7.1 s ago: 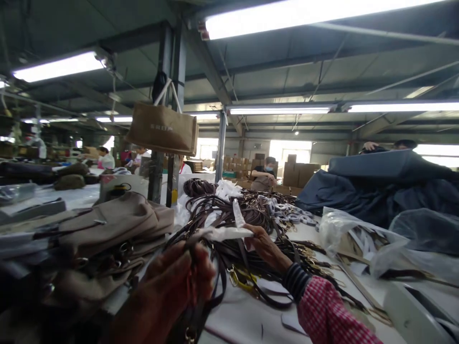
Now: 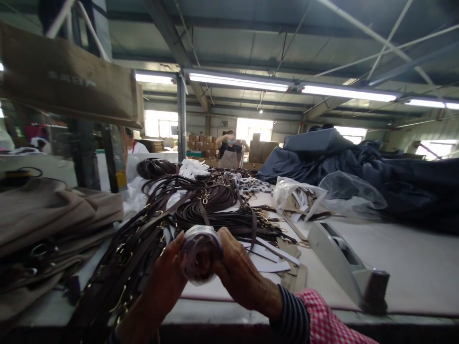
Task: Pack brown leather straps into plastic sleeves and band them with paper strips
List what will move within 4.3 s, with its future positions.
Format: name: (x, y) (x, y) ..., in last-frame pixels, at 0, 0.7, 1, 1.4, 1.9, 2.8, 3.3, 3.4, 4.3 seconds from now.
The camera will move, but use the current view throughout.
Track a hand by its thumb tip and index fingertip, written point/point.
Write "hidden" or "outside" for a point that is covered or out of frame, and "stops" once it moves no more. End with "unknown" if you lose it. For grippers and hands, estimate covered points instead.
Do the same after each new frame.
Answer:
brown leather strap in plastic sleeve: (200, 254) (207, 271) (218, 277) (219, 266) (218, 260) (207, 254) (231, 261) (232, 260) (238, 251)
paper strip: hidden hidden hidden hidden hidden (286, 250) (279, 247) (279, 247) (281, 285)
left hand: (189, 232)/(192, 244) (210, 282)/(213, 282) (213, 291)/(212, 298) (217, 280)/(221, 273) (219, 275)/(222, 276) (213, 259)/(207, 261) (236, 249)/(235, 257) (238, 247)/(237, 255) (238, 239)/(241, 244)
right hand: (211, 254)/(213, 255) (215, 280)/(211, 265) (225, 285)/(217, 275) (224, 273)/(222, 276) (227, 277)/(222, 271) (310, 262)/(305, 266) (313, 264)/(307, 268) (310, 262)/(308, 268) (268, 267)/(273, 274)

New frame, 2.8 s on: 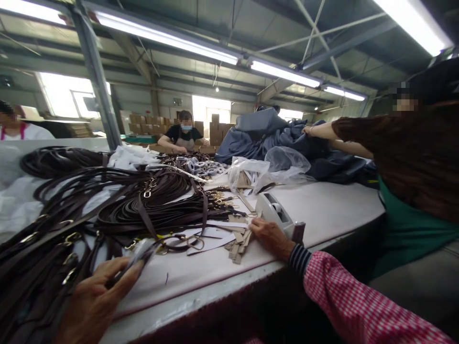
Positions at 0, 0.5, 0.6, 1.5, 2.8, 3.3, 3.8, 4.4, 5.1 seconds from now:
brown leather strap in plastic sleeve: (139, 258) (164, 259) (165, 258) (170, 246) (158, 262) (149, 261) (165, 271) (163, 271) (160, 266)
paper strip: (235, 225) (229, 224) (229, 224) (219, 264) (195, 273) (177, 280) (170, 276) (166, 263) (165, 270)
left hand: (145, 262)/(141, 266) (169, 245)/(174, 251) (170, 242)/(174, 249) (168, 234)/(177, 236) (161, 248)/(171, 254) (157, 246)/(156, 267) (169, 276)/(171, 283) (157, 274)/(168, 260) (164, 283)/(166, 282)
right hand: (255, 229)/(251, 234) (257, 231)/(253, 235) (255, 230)/(253, 235) (205, 252)/(211, 257) (175, 262)/(190, 266) (182, 272)/(171, 258) (176, 285)/(164, 294) (172, 278)/(170, 279) (167, 275)/(166, 281)

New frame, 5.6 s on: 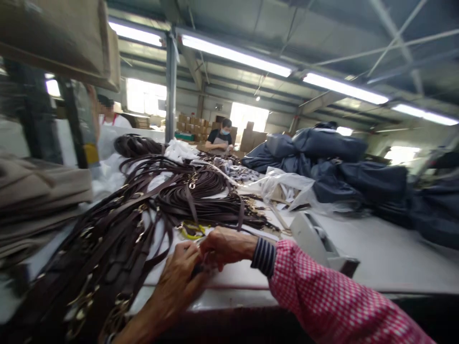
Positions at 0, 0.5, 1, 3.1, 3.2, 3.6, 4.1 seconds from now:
brown leather strap in plastic sleeve: (204, 260) (199, 261) (194, 261) (198, 246) (208, 248) (214, 251) (210, 253)
paper strip: (202, 258) (202, 256) (201, 253) (201, 249) (212, 252) (217, 255) (212, 254)

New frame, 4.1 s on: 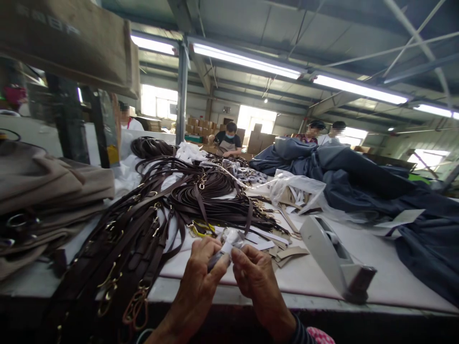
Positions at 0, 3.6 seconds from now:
left hand: (228, 253)/(228, 264) (213, 195)/(214, 194)
right hand: (234, 248)/(236, 263) (219, 194)/(218, 192)

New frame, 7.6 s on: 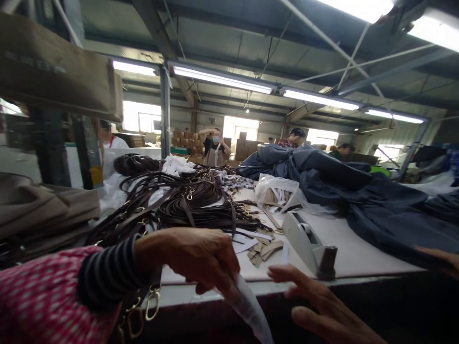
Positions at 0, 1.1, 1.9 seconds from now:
brown leather strap in plastic sleeve: (247, 304) (238, 280) (250, 265)
left hand: (241, 295)/(218, 297) (204, 287)/(204, 298) unknown

